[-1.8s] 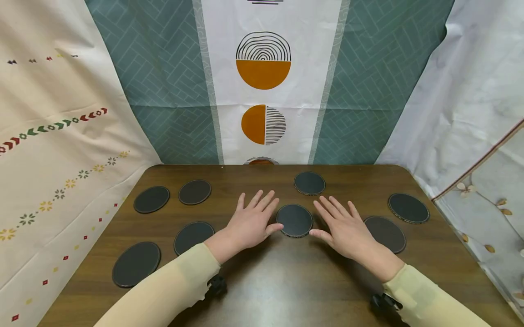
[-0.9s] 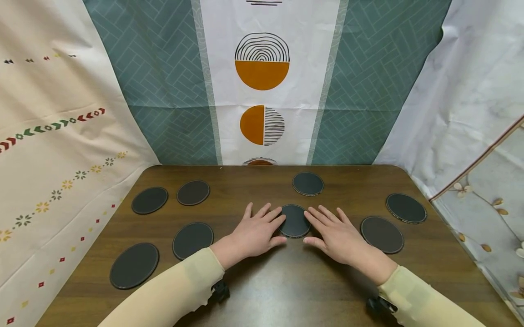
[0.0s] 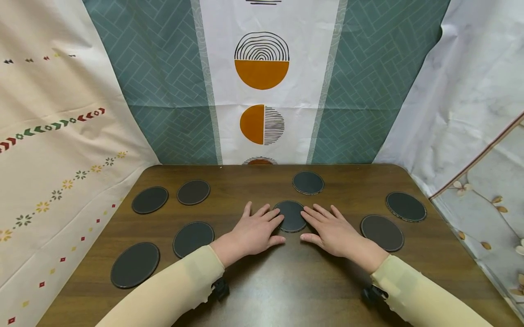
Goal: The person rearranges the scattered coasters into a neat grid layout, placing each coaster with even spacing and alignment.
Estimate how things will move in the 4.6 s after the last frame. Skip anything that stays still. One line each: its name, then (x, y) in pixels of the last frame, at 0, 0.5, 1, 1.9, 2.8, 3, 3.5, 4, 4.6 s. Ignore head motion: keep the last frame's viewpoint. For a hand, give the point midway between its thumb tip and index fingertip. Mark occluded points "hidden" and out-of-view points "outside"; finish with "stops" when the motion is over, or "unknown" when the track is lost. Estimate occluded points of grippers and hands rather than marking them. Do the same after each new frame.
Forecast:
left hand: (282, 229) (280, 226) (277, 214) (278, 221) (284, 187) unknown
right hand: (299, 225) (297, 222) (296, 216) (294, 222) (313, 190) (314, 187) unknown

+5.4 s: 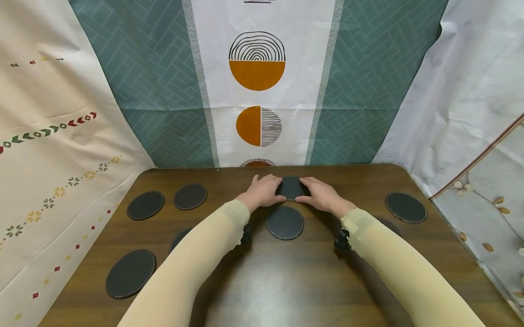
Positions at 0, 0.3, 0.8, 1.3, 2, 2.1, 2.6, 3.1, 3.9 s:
round dark gray coaster: (292, 188) (286, 190) (282, 192) stops
left hand: (282, 189) (277, 192) (273, 195) (273, 195) (281, 214) (282, 218) (288, 232) stops
right hand: (295, 188) (290, 192) (287, 193) (288, 193) (309, 203) (314, 206) (338, 218) (361, 225) (375, 233)

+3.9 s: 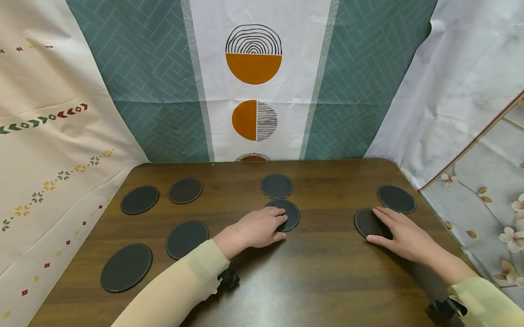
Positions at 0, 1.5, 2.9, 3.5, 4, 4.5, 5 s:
round dark brown coaster: (375, 225) (377, 227) (335, 209) (320, 212) stops
right hand: (368, 224) (376, 230) (334, 212) (320, 214) stops

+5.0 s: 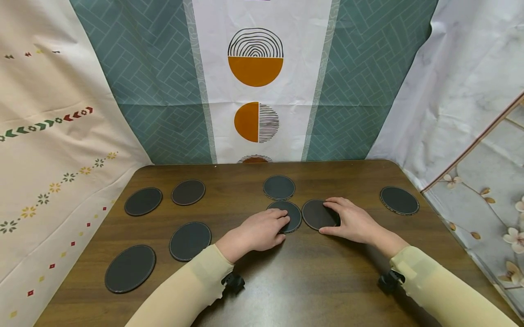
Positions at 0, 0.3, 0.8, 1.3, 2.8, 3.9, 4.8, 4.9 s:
right hand: (320, 217) (320, 218) (324, 212) (347, 197) (397, 196) stops

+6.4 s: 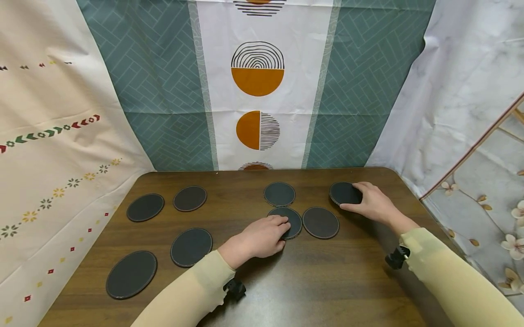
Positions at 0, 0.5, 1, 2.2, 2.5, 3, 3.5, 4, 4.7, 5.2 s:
round black coaster: (346, 194) (333, 194) (323, 194) (311, 192) stops
right hand: (346, 196) (333, 196) (321, 195) (311, 192) (310, 193) (310, 194) (311, 189) (319, 190) (308, 202) (292, 215)

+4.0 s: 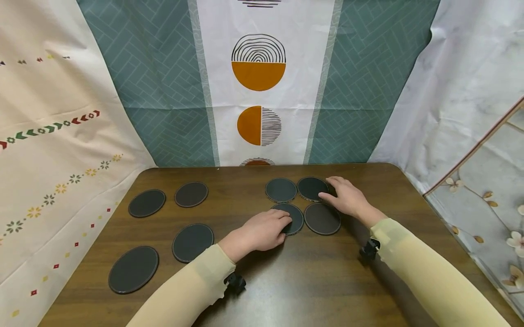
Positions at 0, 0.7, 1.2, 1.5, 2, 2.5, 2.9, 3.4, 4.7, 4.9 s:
left hand: (285, 228) (286, 225) (275, 222) (262, 220) (236, 222) (217, 229) (203, 234) (195, 239) (194, 247) (193, 247)
right hand: (321, 186) (309, 199) (293, 212) (286, 217) unknown

